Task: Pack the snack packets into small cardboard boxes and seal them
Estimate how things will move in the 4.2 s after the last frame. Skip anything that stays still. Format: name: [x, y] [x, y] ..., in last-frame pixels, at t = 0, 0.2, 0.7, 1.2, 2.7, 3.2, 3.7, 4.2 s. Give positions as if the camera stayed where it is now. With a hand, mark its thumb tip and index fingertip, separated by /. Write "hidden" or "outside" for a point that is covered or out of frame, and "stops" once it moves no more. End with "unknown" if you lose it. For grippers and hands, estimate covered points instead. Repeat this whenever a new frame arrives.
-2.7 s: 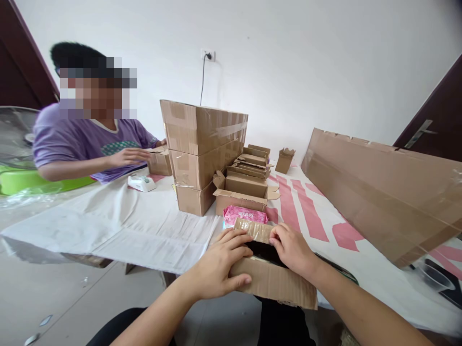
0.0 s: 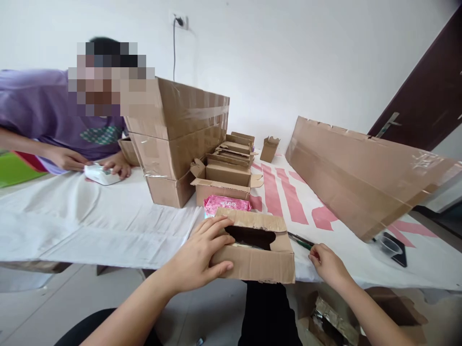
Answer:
green and black utility knife: [305, 243] [303, 241] [315, 252] hidden hidden hidden hidden hidden
left hand: [231, 263]/[234, 245] [230, 264]/[234, 245] [225, 256]/[230, 249] [228, 261]/[234, 245] [209, 262]/[222, 215] [206, 279]/[223, 212] [211, 265]/[223, 206] [206, 273]/[220, 208]
right hand: [312, 254]/[312, 256] [302, 240]/[301, 244] [252, 259]/[248, 242] [265, 237]/[256, 212] [264, 237]/[258, 211] [263, 236]/[258, 211] [264, 236]/[258, 212] [240, 250]/[236, 241]

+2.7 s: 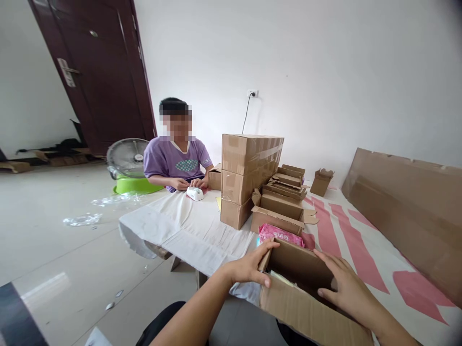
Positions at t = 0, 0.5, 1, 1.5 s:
left hand: [272, 291]/[279, 245] [267, 309]/[279, 242] [271, 296]/[279, 236] [267, 302]/[277, 237]
right hand: [324, 287]/[314, 251] [323, 285]/[315, 252] [324, 284]/[315, 252] [296, 292]/[290, 280]

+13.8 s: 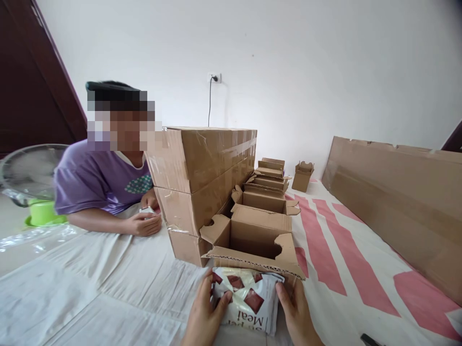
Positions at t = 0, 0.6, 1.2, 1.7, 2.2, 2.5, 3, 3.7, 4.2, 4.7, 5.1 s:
small cardboard box with notched flaps: [253, 250] [253, 248] [255, 248] [255, 245] [256, 238] [255, 238] [254, 245] [253, 244] [261, 236] [260, 235] [255, 234]
white snack packet with chocolate squares: [245, 299] [246, 299] [246, 297] [255, 287] [260, 276] [259, 277] [255, 291] [248, 290] [256, 279] stops
left hand: [226, 289]/[220, 276] [228, 291]/[221, 287] [225, 290]/[219, 283] [234, 287]/[223, 264] [238, 278]/[227, 255] [248, 297]/[225, 256] [236, 286]/[224, 260] [231, 282]/[221, 267] [235, 280]/[229, 263] stops
right hand: [280, 284]/[286, 265] [273, 307]/[277, 287] [263, 321]/[268, 308] [272, 309]/[279, 287] [281, 301]/[284, 284] [285, 303]/[288, 283] [269, 313]/[275, 285] [268, 311]/[271, 287] [273, 295]/[277, 276] [278, 287]/[294, 270] [275, 296]/[287, 274]

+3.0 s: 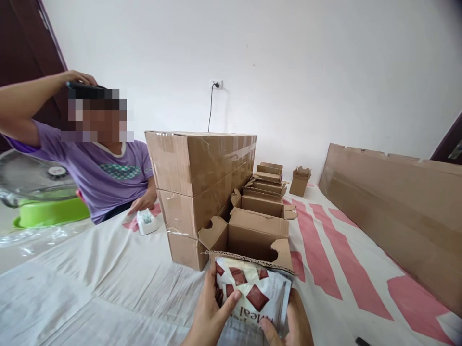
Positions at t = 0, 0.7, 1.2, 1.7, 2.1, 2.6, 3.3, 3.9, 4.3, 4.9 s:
small cardboard box with notched flaps: [253, 248] [251, 247] [259, 239] stops
white snack packet with chocolate squares: [253, 293] [245, 293] [253, 282] stops
right hand: [266, 315]/[273, 287] [265, 314]/[268, 290] [270, 298]/[274, 279] [275, 290]/[291, 273] [272, 299]/[284, 277] [276, 297]/[290, 273] [275, 304]/[283, 280] [270, 308]/[272, 287] [269, 308]/[272, 289] [268, 308]/[270, 292]

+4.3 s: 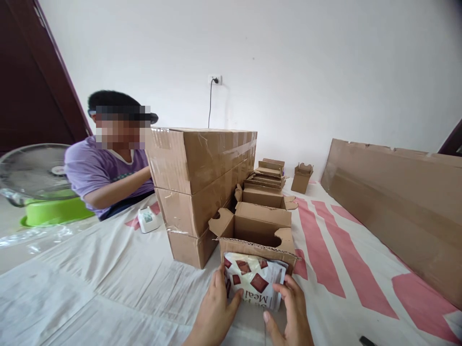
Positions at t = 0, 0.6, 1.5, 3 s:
white snack packet with chocolate squares: [254, 281] [254, 281] [254, 281] [225, 298]
left hand: [235, 287]/[226, 266] [235, 288]/[226, 266] [234, 291]/[226, 264] [241, 339]/[249, 313]
right hand: [271, 307]/[273, 287] [270, 307]/[272, 290] [270, 306]/[271, 292] [256, 332]/[253, 314]

